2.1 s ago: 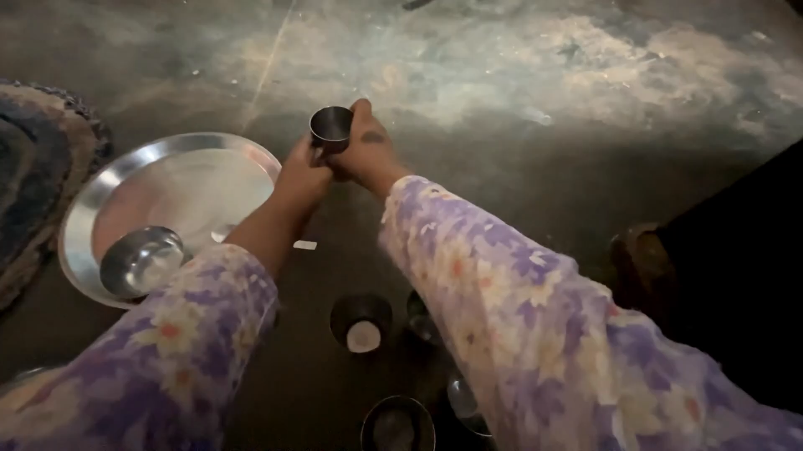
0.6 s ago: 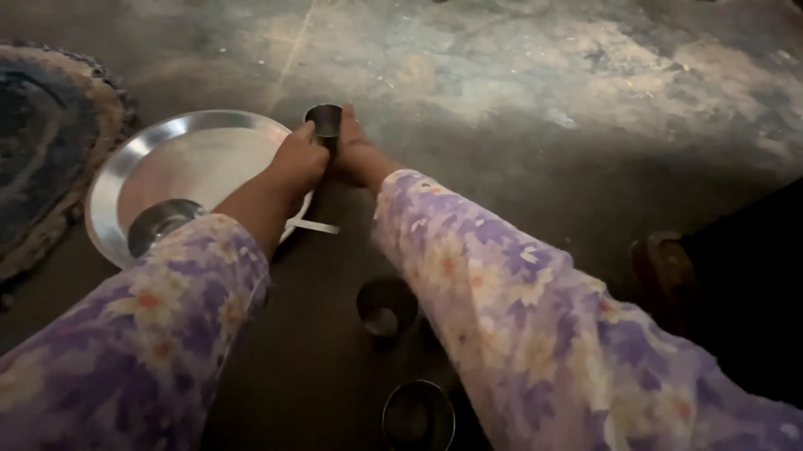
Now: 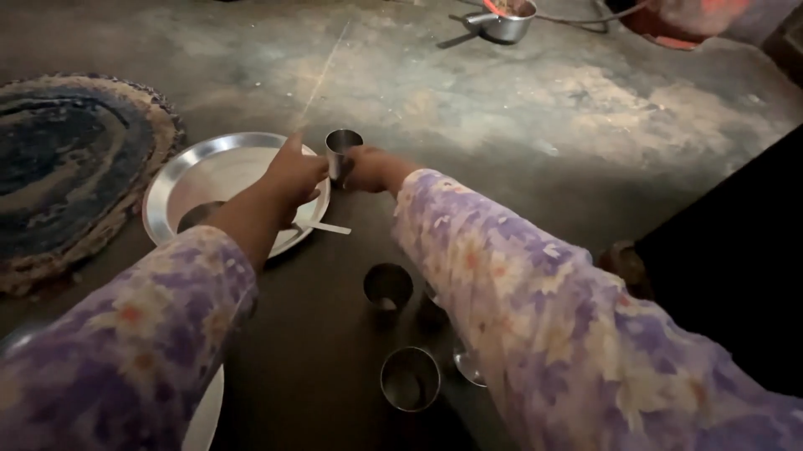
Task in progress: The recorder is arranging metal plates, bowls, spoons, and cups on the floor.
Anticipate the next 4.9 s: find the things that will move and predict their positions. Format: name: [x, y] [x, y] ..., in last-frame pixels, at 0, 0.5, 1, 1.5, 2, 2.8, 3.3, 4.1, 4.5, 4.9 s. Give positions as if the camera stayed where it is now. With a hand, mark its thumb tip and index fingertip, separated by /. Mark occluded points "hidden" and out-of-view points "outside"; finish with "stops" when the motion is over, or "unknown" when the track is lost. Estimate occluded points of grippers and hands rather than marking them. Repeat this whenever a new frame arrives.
steel tumbler: [343, 150] [343, 169] stops
steel tumbler: [409, 380] [409, 380] [409, 380] [409, 380] [409, 380] [420, 391] [405, 380] [366, 390] [359, 383] [328, 351]
left hand: [330, 164]/[305, 133] [289, 184]/[304, 170] [286, 245]/[307, 222] [307, 262]/[319, 251] [349, 328]/[337, 303] outside/[369, 359] [414, 437]/[376, 369] [388, 441]/[359, 391] [375, 444]/[347, 388] [295, 341]/[319, 358]
right hand: [346, 188]/[344, 169] [332, 196]/[325, 195] [339, 225]/[329, 221] [373, 290]/[354, 268] [379, 327]/[361, 311] [378, 422]/[367, 408] [404, 373]/[387, 366] [363, 389]/[361, 369] [363, 382]/[350, 368] [352, 278]/[361, 277]

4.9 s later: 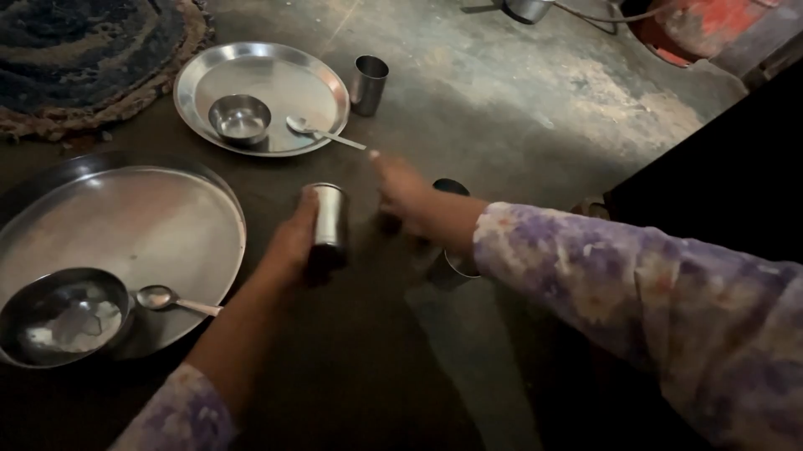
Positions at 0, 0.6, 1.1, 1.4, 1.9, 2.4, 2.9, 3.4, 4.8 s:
steel tumbler: [327, 223] [309, 209] [298, 194] [276, 183] [263, 180] [265, 185] [267, 179] [265, 196] [265, 196]
left hand: [311, 191]/[318, 227] [282, 208]/[314, 213] [261, 196]/[281, 200] [265, 204]/[268, 190] [266, 205]/[260, 187] [279, 205]/[240, 190] [274, 192]/[227, 173] [284, 188]/[237, 159] [343, 211]/[323, 184]
right hand: [365, 157]/[368, 169] [295, 186]/[312, 188] [289, 194]/[307, 153] [274, 206]/[282, 156] [272, 206]/[262, 153] [273, 213]/[261, 154] [288, 214]/[279, 137] [322, 185]/[313, 139] [389, 216]/[390, 166]

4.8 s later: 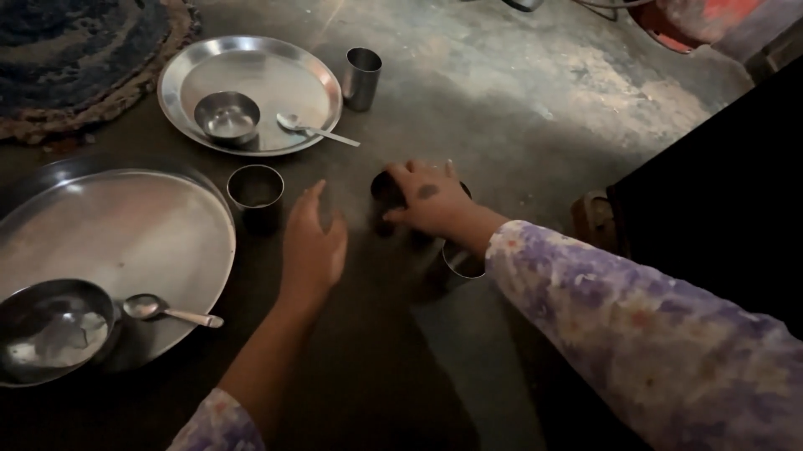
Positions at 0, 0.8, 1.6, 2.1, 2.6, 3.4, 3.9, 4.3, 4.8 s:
steel tumbler: [389, 198] [336, 202] [335, 189] [329, 204] [249, 178] [44, 297] outside outside outside
left hand: [339, 213]/[319, 185] [364, 220]/[325, 182] [327, 189]/[351, 189] [341, 211]/[343, 214] [282, 195]/[248, 196] [108, 307]/outside outside outside outside
right hand: [387, 217]/[388, 165] [325, 209]/[336, 177] [328, 141]/[339, 165] [296, 183]/[317, 145] [230, 206]/[245, 135] outside outside outside outside

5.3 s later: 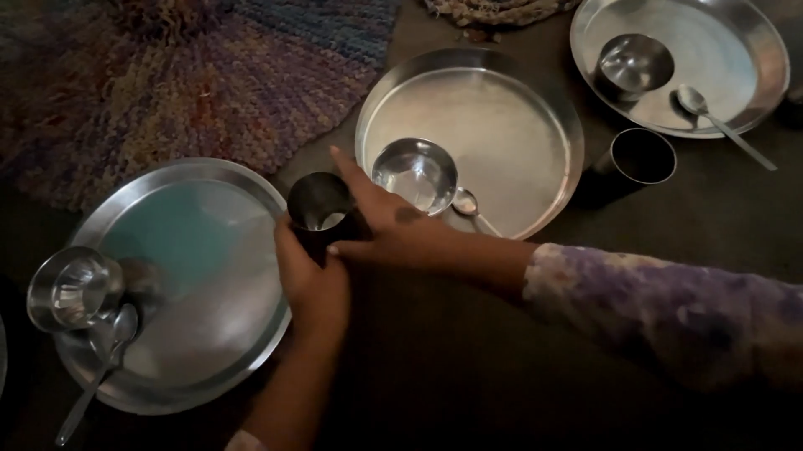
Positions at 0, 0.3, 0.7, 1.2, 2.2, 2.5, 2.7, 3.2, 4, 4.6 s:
steel spoon: [102, 370] [102, 370] [102, 370] [102, 370] [102, 370] [102, 370] [102, 370] [102, 370] [60, 404] [72, 435]
left hand: [333, 245]/[286, 207] [330, 248]/[286, 214] [327, 257]/[280, 220] [330, 253]/[278, 219] [312, 262]/[274, 229] [281, 257]/[239, 227] [235, 265]/[195, 232] [82, 395]/[30, 373] [91, 413]/[53, 435] [114, 444]/[114, 441]
right hand: [333, 254]/[334, 148] [329, 258]/[327, 164] [325, 262]/[323, 172] [324, 266]/[317, 164] [367, 277]/[342, 191] [372, 265]/[346, 187] [321, 253]/[280, 190] [148, 366]/[71, 345] [119, 417]/[63, 400] [140, 427]/[94, 402]

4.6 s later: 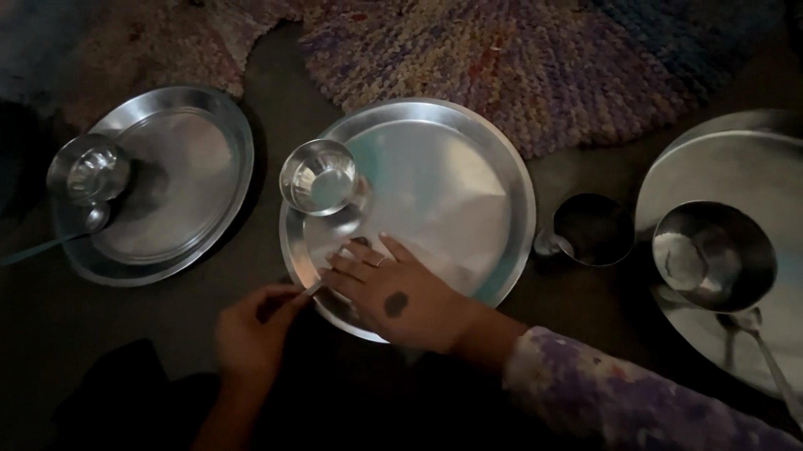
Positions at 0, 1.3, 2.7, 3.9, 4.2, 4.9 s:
steel tumbler: [587, 231] [587, 231] [595, 294] [703, 296] stops
steel spoon: [314, 288] [520, 376] [520, 376] [520, 376] [520, 376] hidden
left hand: [303, 302]/[299, 297] [431, 257]/[414, 216] [634, 309]/[622, 252] [690, 333]/[667, 211] [787, 373]/outside outside
right hand: [349, 313]/[325, 268] [473, 302]/[457, 240] [638, 349]/[639, 279] [713, 396]/[790, 312] outside outside

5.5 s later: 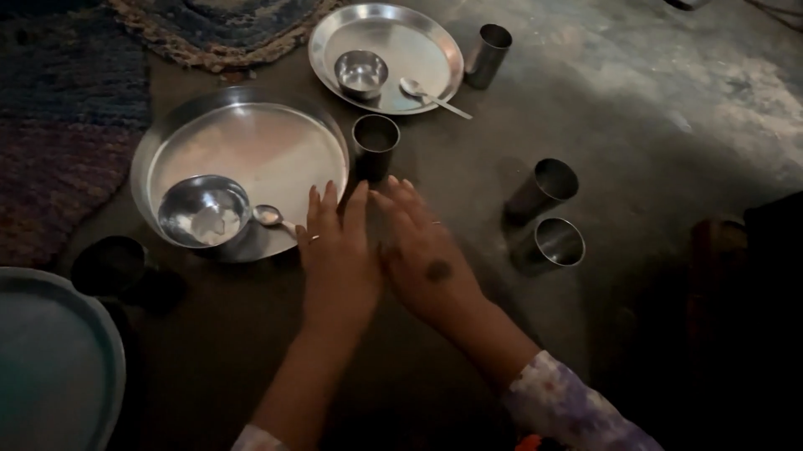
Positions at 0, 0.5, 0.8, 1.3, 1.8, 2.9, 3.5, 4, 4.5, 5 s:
steel tumbler: [550, 246] [550, 246] [550, 246] [550, 246] [550, 246] [554, 253] [549, 250] [533, 232] [499, 225] [454, 189]
left hand: [381, 244]/[360, 182] [428, 250]/[416, 190] [451, 258]/[439, 199] [483, 272]/[473, 215] [509, 293]/[503, 236] [544, 314]/[536, 241] [543, 311]/[541, 246] [529, 277]/[508, 206] [490, 260]/[466, 204] [462, 217]/[442, 158]
right hand: [388, 249]/[377, 193] [468, 250]/[475, 192] [512, 245]/[534, 184] [523, 269]/[550, 212] [537, 278]/[554, 219] [549, 272]/[584, 231] [541, 272]/[579, 228] [518, 252]/[557, 213] [495, 239]/[521, 210] [464, 221]/[485, 180]

